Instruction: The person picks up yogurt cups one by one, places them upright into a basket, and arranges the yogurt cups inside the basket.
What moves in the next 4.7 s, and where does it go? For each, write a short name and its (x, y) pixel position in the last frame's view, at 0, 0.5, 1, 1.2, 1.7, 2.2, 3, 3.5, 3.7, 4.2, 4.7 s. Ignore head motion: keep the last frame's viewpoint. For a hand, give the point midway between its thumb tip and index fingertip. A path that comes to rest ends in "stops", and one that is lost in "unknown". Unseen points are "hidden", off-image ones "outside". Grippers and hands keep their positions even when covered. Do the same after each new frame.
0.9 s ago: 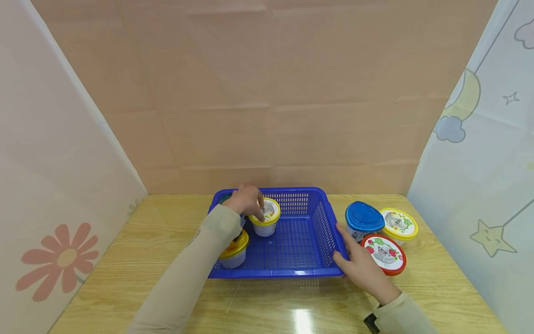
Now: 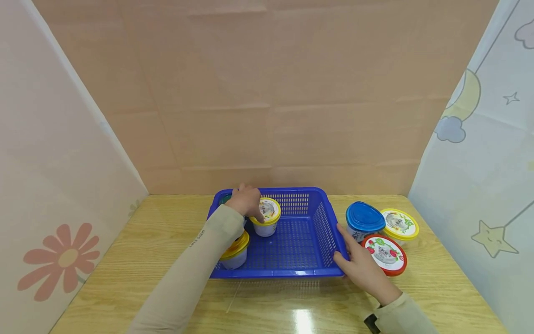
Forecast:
left hand: (264, 217) (265, 212) (266, 199) (258, 194) (210, 198) (208, 229) (207, 234) stops
right hand: (340, 243) (340, 243) (341, 242) (341, 243) (341, 244) (341, 244) (343, 241) (382, 239) (391, 244) (392, 258) (393, 261)

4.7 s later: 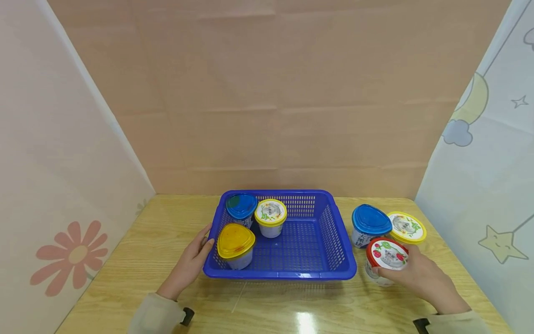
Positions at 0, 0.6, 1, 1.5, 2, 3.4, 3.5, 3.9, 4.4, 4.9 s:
yogurt cup with red-rimmed strawberry lid: (385, 260) (388, 255) (389, 238) (363, 223) (328, 218) (276, 242) (276, 243) (275, 245) (274, 248) (277, 249)
right hand: (399, 264) (403, 254) (402, 241) (373, 223) (335, 218) (279, 241) (279, 243) (280, 246) (279, 248) (287, 255)

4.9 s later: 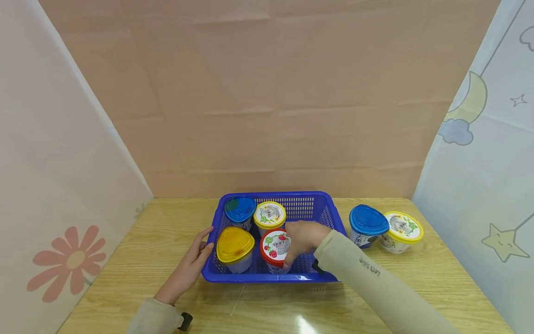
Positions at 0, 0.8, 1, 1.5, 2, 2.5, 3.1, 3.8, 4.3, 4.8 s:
right hand: (286, 257) (284, 256) (288, 251) (321, 225) (372, 218) (381, 223) stops

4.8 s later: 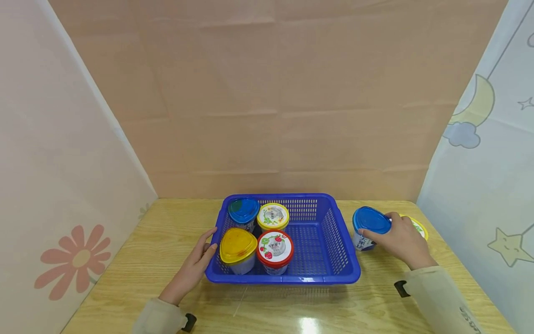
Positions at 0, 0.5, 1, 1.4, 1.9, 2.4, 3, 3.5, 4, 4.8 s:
yogurt cup with triangular blue lid: (370, 228) (369, 226) (368, 220) (368, 215) (366, 207) (361, 200) (335, 197) (318, 203) (309, 213) (306, 218)
right hand: (382, 226) (381, 224) (382, 220) (380, 214) (379, 207) (373, 200) (346, 197) (327, 200) (318, 207) (314, 214)

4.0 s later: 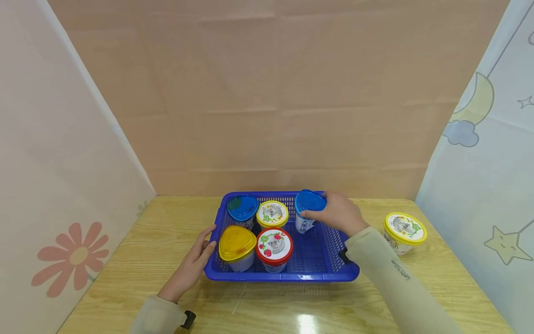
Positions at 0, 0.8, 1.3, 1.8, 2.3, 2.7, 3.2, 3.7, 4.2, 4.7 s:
right hand: (318, 205) (314, 212) (314, 211) (316, 210) (328, 206) (344, 206) (370, 209) (395, 218) (409, 224) (414, 228)

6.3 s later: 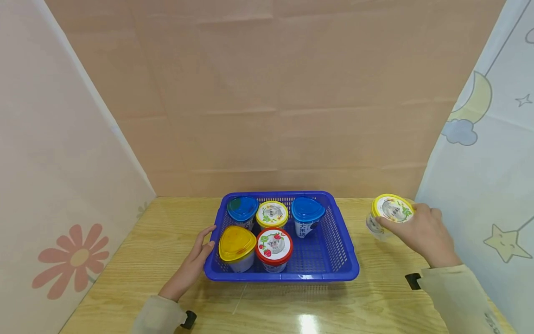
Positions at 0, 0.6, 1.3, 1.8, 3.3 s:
yogurt cup with round yellow-rimmed lid: (390, 215) (366, 206) (333, 217) (321, 230) (315, 245)
right hand: (405, 218) (378, 208) (343, 218) (331, 231) (322, 246)

